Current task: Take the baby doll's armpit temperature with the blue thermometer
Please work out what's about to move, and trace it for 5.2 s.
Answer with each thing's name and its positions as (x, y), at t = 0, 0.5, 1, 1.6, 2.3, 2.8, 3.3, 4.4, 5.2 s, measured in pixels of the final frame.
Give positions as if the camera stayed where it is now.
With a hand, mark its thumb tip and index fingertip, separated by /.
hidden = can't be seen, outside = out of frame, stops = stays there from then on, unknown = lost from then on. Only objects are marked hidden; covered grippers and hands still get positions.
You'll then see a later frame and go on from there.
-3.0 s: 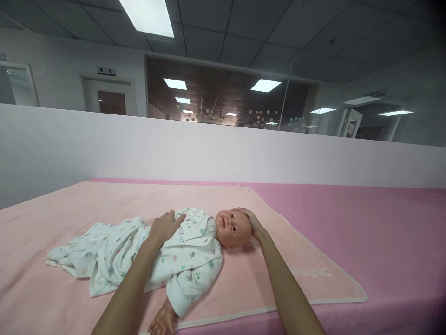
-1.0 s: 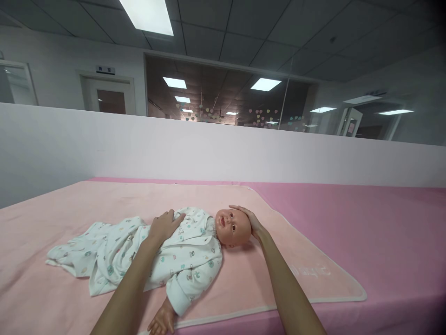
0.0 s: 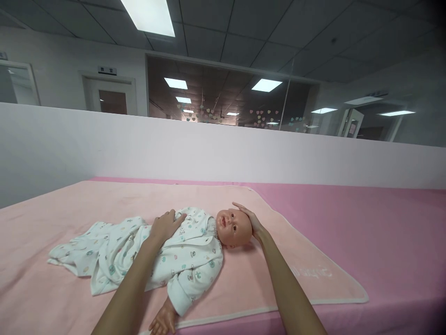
glass thermometer with blue end: hidden hidden hidden hidden hidden (204, 213) (193, 209) stops
left hand: (185, 214)/(176, 222) (184, 215)/(178, 222) (194, 213)/(199, 213) (188, 206)/(188, 218) (188, 206)/(192, 215) (197, 227)/(199, 229) (178, 202)/(186, 214) (178, 210)/(183, 220) (178, 210)/(182, 220)
right hand: (239, 207)/(234, 203) (240, 206)/(233, 208) (236, 208)/(233, 203) (198, 222)/(196, 222) (199, 219)/(192, 218) (221, 204)/(218, 199) (207, 209)/(205, 210) stops

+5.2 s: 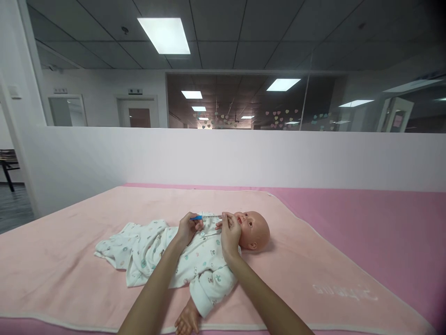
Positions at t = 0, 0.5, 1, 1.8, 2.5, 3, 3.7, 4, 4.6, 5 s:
glass thermometer with blue end: (210, 217) (285, 276) (272, 270) (278, 279) stops
left hand: (197, 215)/(201, 224) (220, 230)/(222, 226) (219, 230)/(221, 230) (220, 227)/(223, 227) (219, 231)/(224, 229) (217, 230)/(222, 231) (218, 231)/(222, 225) (217, 233)/(221, 228) (215, 230)/(221, 231) (207, 231)/(212, 225)
right hand: (225, 213)/(222, 215) (301, 283)/(302, 276) (274, 268)/(273, 267) (226, 234)/(221, 235) (224, 232)/(221, 231) stops

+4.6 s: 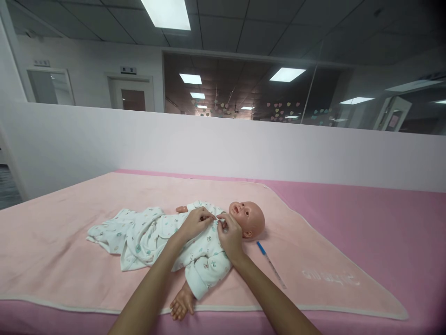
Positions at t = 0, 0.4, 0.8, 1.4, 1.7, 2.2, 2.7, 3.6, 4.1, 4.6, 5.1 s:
left hand: (212, 218)/(218, 219) (205, 218)/(209, 213) (202, 234)/(204, 223) (200, 228)/(202, 223) (200, 227)/(201, 225) (199, 226)/(201, 226) (198, 227)/(203, 225) (195, 221)/(201, 219) (184, 225)/(185, 228) (180, 235)/(181, 231) (178, 236)/(181, 234)
right hand: (222, 222)/(217, 219) (222, 222)/(218, 219) (219, 221)/(214, 216) (208, 224)/(200, 221) (208, 222)/(200, 219) (208, 222)/(201, 223) (209, 226)/(201, 231) (204, 226)/(199, 219) (188, 232)/(188, 229) stops

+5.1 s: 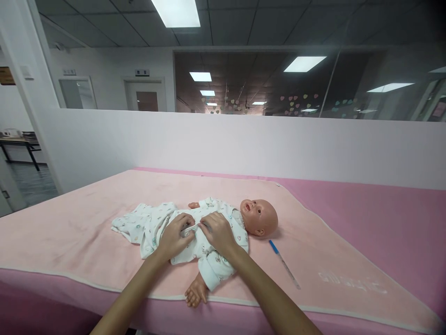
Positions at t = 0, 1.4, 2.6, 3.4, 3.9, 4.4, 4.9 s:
glass thermometer with blue end: (284, 264) (284, 264) (285, 262) (256, 259) (239, 243) (216, 222) (256, 218)
left hand: (191, 231)/(194, 229) (188, 225)/(195, 227) (193, 207)/(198, 208) (202, 201)/(205, 199) stops
right hand: (200, 224)/(201, 225) (204, 234)/(192, 234) (300, 282)/(300, 285) (249, 237)/(260, 261) (247, 164)/(250, 181) (216, 206)/(214, 224) (251, 194)/(241, 222)

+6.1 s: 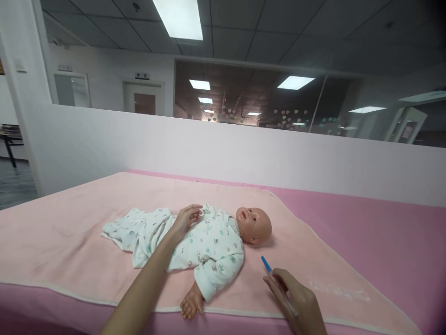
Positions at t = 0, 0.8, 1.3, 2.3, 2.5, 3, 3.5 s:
glass thermometer with blue end: (279, 287) (278, 270) stops
right hand: (271, 282)/(271, 281) (259, 246)/(255, 241) (227, 227)/(220, 225) (230, 229)/(223, 220) (230, 229)/(224, 219) stops

